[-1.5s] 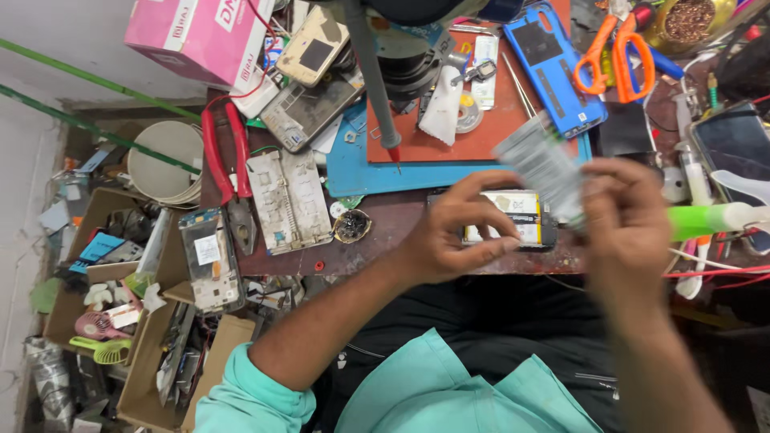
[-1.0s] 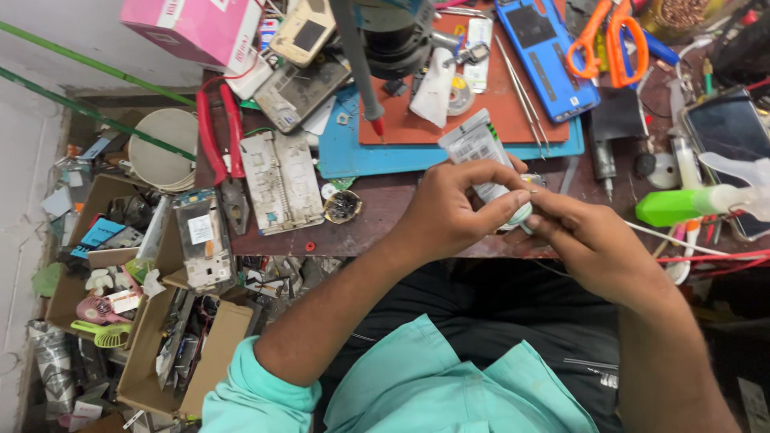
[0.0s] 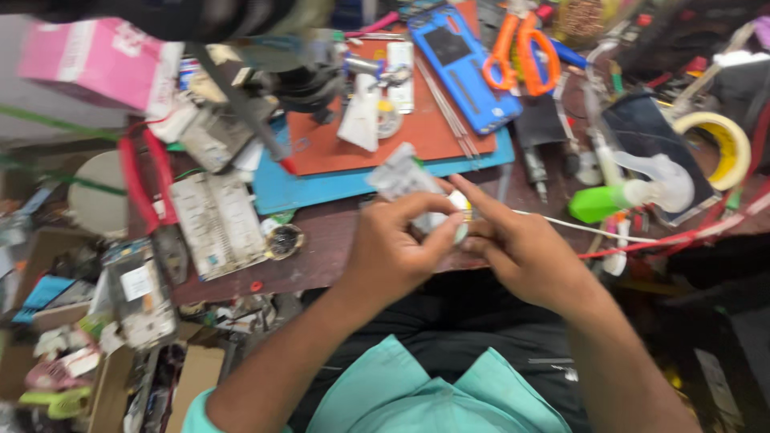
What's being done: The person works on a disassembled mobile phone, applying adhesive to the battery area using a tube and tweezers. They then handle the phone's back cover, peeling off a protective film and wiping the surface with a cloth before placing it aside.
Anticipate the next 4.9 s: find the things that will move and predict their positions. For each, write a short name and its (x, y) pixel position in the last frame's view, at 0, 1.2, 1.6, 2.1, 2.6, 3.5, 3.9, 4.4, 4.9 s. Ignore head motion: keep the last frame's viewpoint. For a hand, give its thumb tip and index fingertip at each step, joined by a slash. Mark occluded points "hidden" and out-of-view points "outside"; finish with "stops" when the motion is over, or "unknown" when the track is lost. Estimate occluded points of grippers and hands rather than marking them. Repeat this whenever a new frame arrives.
white and green adhesive tube: (411, 186) (411, 191) (430, 216) (531, 190) (601, 274) (582, 289) (549, 288) (602, 265) (480, 217)
small white tube cap: (460, 202) (524, 201) (516, 207) (516, 207) (516, 207) (516, 207) (516, 207) (516, 207) hidden
tiny phone component: hidden hidden (464, 267) (456, 282) hidden hidden hidden (484, 270) hidden
left hand: (455, 224)/(453, 217) (446, 240)/(446, 235) (450, 272)/(447, 264) (431, 285)/(436, 280) (460, 240)/(454, 234) (456, 250)/(453, 241) (454, 249)/(451, 241) (474, 280)/(472, 271) (461, 245)/(463, 245)
right hand: (467, 246)/(452, 173) (510, 201)/(521, 174) (469, 266)/(445, 226) (525, 244)/(532, 239) (561, 257)/(566, 241) (549, 255)/(552, 248) (537, 253)/(540, 247) (554, 251)/(582, 233) (520, 207)/(529, 192)

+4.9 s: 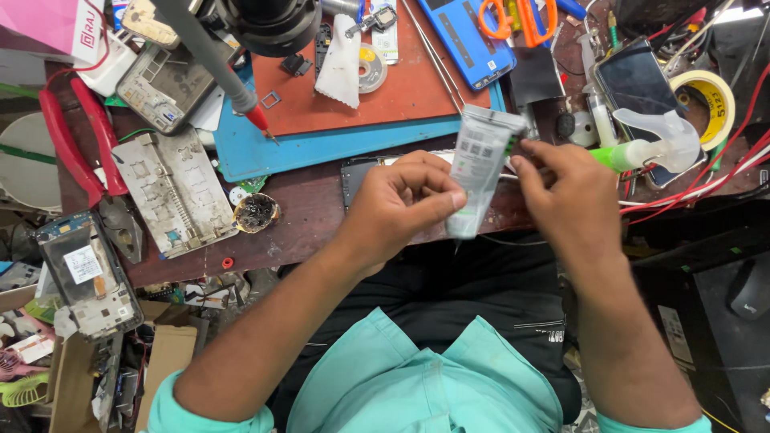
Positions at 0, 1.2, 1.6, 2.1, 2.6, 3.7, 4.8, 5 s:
white and green adhesive tube: (478, 171) (440, 140) (441, 143) (437, 144) (439, 142) (409, 135) (419, 183) (419, 171)
small white tube cap: hidden (510, 258) (519, 251) (517, 248) (519, 246) (517, 207) (484, 206) (498, 189)
left hand: (457, 203)/(458, 203) (418, 171)/(433, 169) (418, 176)/(434, 166) (422, 173)/(431, 171) (426, 174)/(435, 173) (426, 187)/(426, 176) (437, 217)/(436, 204) (440, 216)/(437, 200)
right hand: (516, 160)/(524, 144) (491, 260)/(512, 248) (501, 252)/(521, 240) (499, 248)/(519, 244) (501, 245)/(520, 243) (503, 206)/(518, 191) (505, 185)/(469, 209) (497, 187)/(470, 204)

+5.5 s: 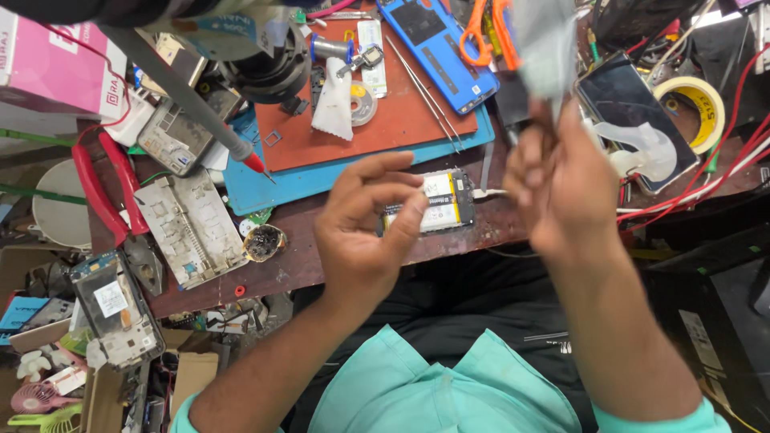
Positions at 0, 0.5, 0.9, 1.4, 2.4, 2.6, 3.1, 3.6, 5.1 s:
small white tube cap: (523, 164) (561, 113) stops
curved metal tweezers: (425, 96) (425, 96) (420, 79) (526, 111) (584, 252) (580, 251) (589, 244) (576, 251) (574, 251)
left hand: (419, 206)/(420, 197) (396, 190)/(389, 186) (417, 203)/(410, 198) (400, 175)/(394, 175) (473, 248)/(460, 254) (473, 248)/(460, 254) (474, 250)/(465, 249) stops
right hand: (577, 100)/(534, 107) (448, 124)/(465, 112) (452, 125)/(459, 114) (468, 129)/(483, 110) (525, 242)/(562, 237) (523, 243)/(557, 238) (540, 249)/(583, 245) (528, 254)/(570, 247) (529, 249)/(570, 245)

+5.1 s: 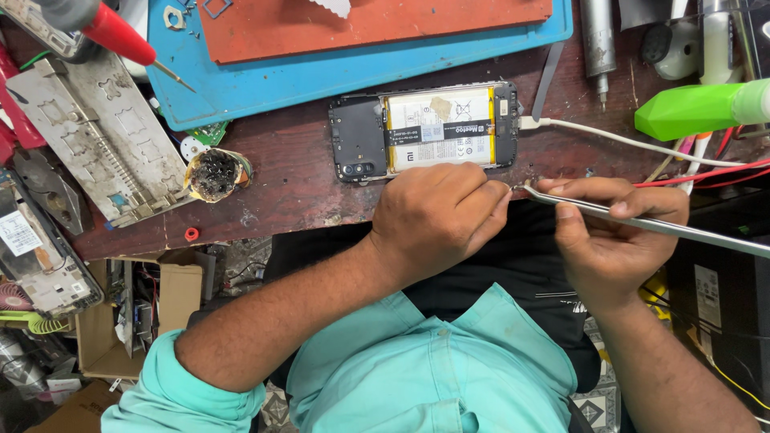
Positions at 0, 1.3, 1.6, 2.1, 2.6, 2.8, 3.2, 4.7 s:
curved metal tweezers: (650, 224) (660, 211) (646, 207) (652, 252) (638, 247) (634, 245) (636, 245) (728, 192)
left hand: (509, 200)/(495, 194) (503, 201)/(491, 199) (508, 201)/(496, 196) (509, 195)/(499, 193) (507, 195)/(498, 193) (506, 193)/(497, 191) (507, 195)/(497, 192) (452, 118)/(443, 119)
right hand: (567, 202)/(626, 204) (586, 189)/(648, 195) (585, 200)/(644, 200) (573, 205)/(637, 217) (570, 202)/(626, 217) (566, 204)/(624, 214) (567, 203)/(624, 215) (707, 200)/(719, 178)

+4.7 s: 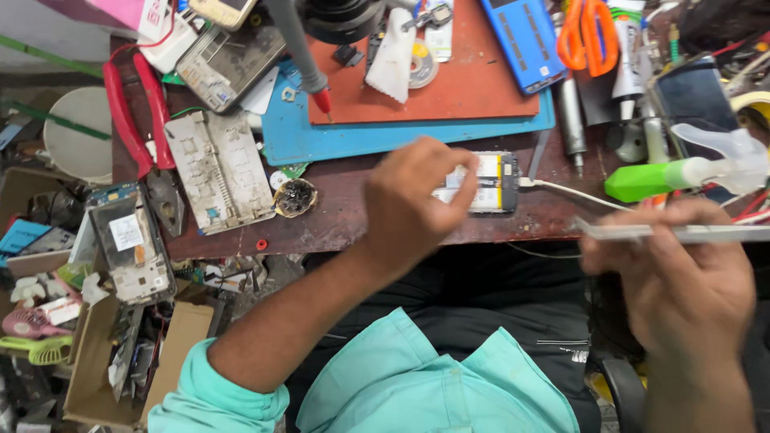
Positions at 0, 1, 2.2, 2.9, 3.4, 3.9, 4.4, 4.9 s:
curved metal tweezers: (674, 233) (563, 124) (598, 142) (599, 127) (590, 134) (582, 134) stops
tiny phone component: hidden (448, 109) (464, 134) (473, 142) stops
left hand: (472, 169)/(466, 169) (442, 119)/(437, 113) (455, 139)/(448, 137) (464, 150)/(456, 149) stops
right hand: (660, 240)/(666, 224) (502, 119)/(543, 114) (547, 141)/(638, 108) (555, 140)/(619, 107) (526, 151)/(619, 118) (514, 153)/(609, 119) stops

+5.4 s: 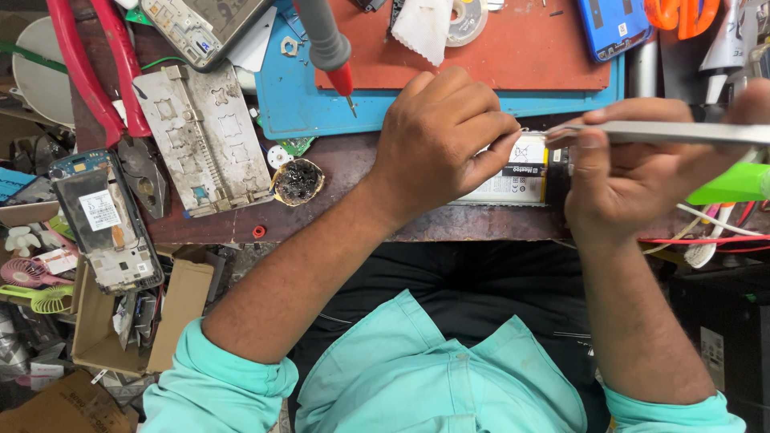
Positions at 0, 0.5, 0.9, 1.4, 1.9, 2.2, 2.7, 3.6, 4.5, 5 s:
curved metal tweezers: (659, 131) (703, 164) (716, 118) (737, 89) (709, 85) (683, 110) (672, 114) (662, 118) (656, 118) (689, 115)
tiny phone component: (525, 130) (521, 110) (525, 116) (529, 121) stops
left hand: (515, 137)/(504, 134) (509, 119)/(500, 117) (507, 124)/(500, 122) (511, 128)/(502, 128) stops
right hand: (592, 136)/(740, 117) (658, 139)/(674, 113) (632, 116)/(685, 78) (629, 99)/(692, 67) (610, 104)/(719, 28) (592, 121)/(747, 43) (581, 124)/(736, 46) (573, 128)/(726, 49) (571, 122)/(727, 44) (632, 124)/outside

